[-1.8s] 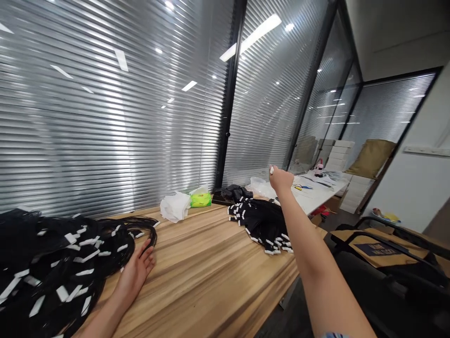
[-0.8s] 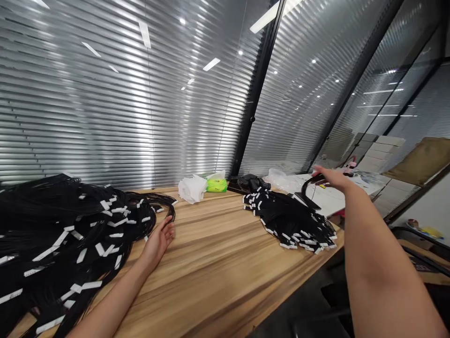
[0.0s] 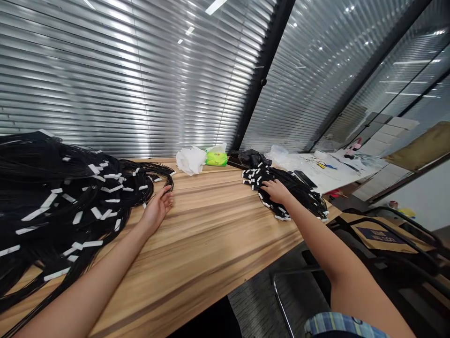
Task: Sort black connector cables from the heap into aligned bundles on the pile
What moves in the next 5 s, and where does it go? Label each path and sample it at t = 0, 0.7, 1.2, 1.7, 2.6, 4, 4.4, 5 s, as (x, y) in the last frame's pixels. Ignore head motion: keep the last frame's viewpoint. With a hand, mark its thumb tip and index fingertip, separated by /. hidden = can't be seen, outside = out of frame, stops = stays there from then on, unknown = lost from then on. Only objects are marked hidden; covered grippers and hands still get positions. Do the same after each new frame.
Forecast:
black cable bundle with white connectors: (266, 199) (295, 164) (338, 125) (187, 187) (167, 192) (164, 196) (171, 175) (173, 185)
left hand: (166, 189)/(170, 186) (167, 189)/(171, 187) (167, 188)/(171, 187) (176, 200)/(194, 201) (150, 187)/(161, 200) (178, 194)/(182, 204) (169, 194)/(182, 207) (166, 190)/(181, 201)
right hand: (269, 194)/(261, 189) (304, 145)/(289, 153) (346, 82)/(333, 88) (218, 156)/(220, 154) (172, 229)/(163, 235) (175, 218)/(176, 207) (182, 208)/(172, 224) (186, 210)/(179, 215)

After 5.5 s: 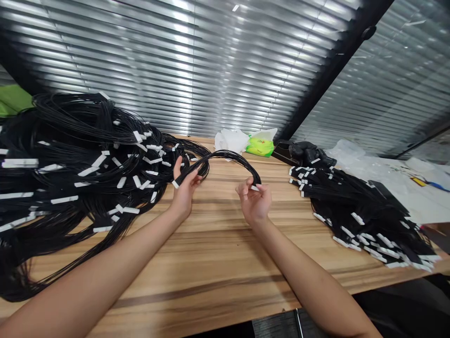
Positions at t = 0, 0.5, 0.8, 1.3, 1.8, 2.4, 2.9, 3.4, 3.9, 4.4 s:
black cable bundle with white connectors: (221, 154) (220, 164) (221, 166) (221, 171) (220, 167) (215, 168) (204, 175) (204, 173) (202, 173) (207, 173)
left hand: (196, 170)/(183, 156) (202, 178)/(213, 167) (217, 184)/(221, 176) (211, 180)/(216, 176) (220, 187)/(217, 182) (216, 184)/(217, 195) (211, 190)/(219, 184) unknown
right hand: (257, 182)/(250, 184) (220, 192)/(210, 195) (220, 193)/(210, 200) (222, 183)/(217, 196) (218, 189)/(215, 201) (216, 195)/(216, 208) (217, 196)/(210, 208) (216, 196)/(213, 214) (213, 195)/(210, 212) (221, 190)/(218, 206)

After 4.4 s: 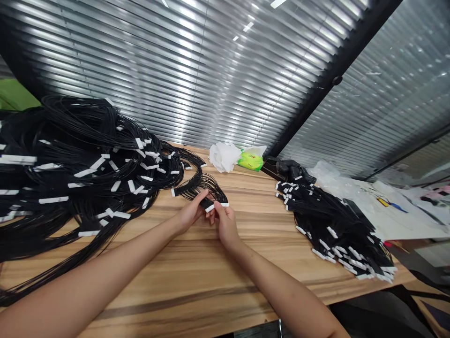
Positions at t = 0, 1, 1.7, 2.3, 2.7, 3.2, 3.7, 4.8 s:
black cable bundle with white connectors: (202, 182) (205, 176) (225, 165) (225, 167) (224, 167) (225, 165) (220, 166) (221, 164)
left hand: (210, 191)/(214, 200) (213, 196)/(208, 199) (207, 187)/(207, 189) (210, 194)/(207, 190) (210, 195)/(212, 197) (213, 199)/(214, 199) (214, 199)/(211, 200) (209, 195)/(209, 197)
right hand: (215, 200)/(210, 215) (221, 194)/(216, 207) (235, 196)/(226, 210) (232, 196)/(226, 212) (230, 195)/(220, 206) (227, 197)/(219, 208) (222, 197)/(216, 206) (220, 197)/(214, 204)

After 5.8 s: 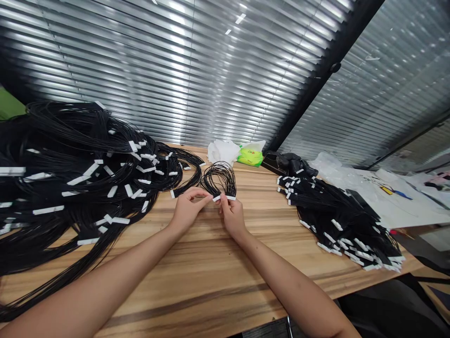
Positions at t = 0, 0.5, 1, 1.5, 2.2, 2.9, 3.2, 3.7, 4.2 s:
black cable bundle with white connectors: (219, 168) (219, 162) (214, 160) (212, 169) (230, 163) (222, 160) (223, 166) (222, 166) (225, 160)
left hand: (212, 196)/(210, 197) (212, 196)/(211, 197) (210, 196)/(210, 198) (201, 191)/(200, 192) (211, 193)/(214, 199) (217, 204)/(218, 206) (201, 190)/(198, 180) (210, 197)/(215, 198) (214, 200)/(219, 197)
right hand: (222, 194)/(215, 204) (222, 195)/(214, 201) (217, 198)/(217, 201) (219, 195)/(212, 204) (237, 191)/(230, 204) (228, 199)/(225, 214) (231, 192)/(226, 209) (229, 193)/(226, 210) (227, 195)/(225, 209)

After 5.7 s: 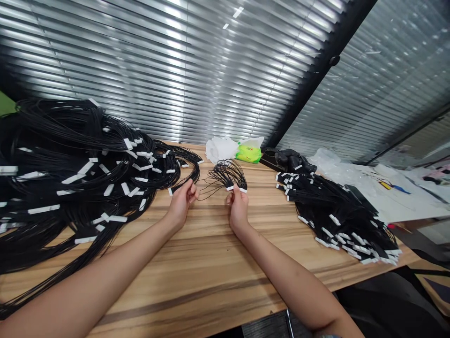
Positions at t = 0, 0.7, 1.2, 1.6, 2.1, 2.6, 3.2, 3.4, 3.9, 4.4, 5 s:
black cable bundle with white connectors: (224, 168) (227, 162) (223, 162) (221, 160) (219, 158) (221, 163) (225, 161) (224, 159) (217, 163) (199, 171) (220, 162)
left hand: (193, 179)/(190, 192) (204, 189)/(201, 180) (208, 194)/(211, 190) (210, 194)/(213, 193) (212, 192)/(212, 192) (198, 186)/(195, 195) (202, 190)/(200, 199) (202, 195)/(190, 203) (197, 182)/(192, 189) (194, 180)/(194, 183) (205, 187)/(203, 193)
right hand: (236, 182)/(231, 194) (236, 185)/(230, 201) (230, 186)/(227, 204) (226, 189)/(224, 206) (222, 192)/(218, 202) (229, 185)/(225, 200) (235, 185)/(229, 201) (234, 185)/(229, 202) (229, 187)/(225, 204) (223, 194)/(218, 200) (238, 184)/(232, 192)

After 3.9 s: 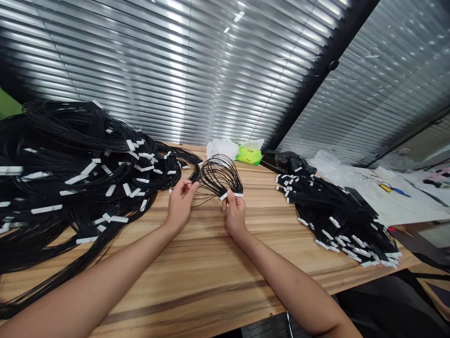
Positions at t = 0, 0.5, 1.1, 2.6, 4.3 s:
black cable bundle with white connectors: (218, 164) (200, 172) (221, 164) (207, 179) (194, 183)
left hand: (198, 183)/(193, 190) (195, 181)/(195, 184) (206, 188)/(204, 194) (192, 198)/(203, 181) unknown
right hand: (230, 189)/(226, 205) (224, 195)/(218, 202) (238, 185)/(233, 194) (227, 191)/(224, 198) (209, 199)/(203, 208)

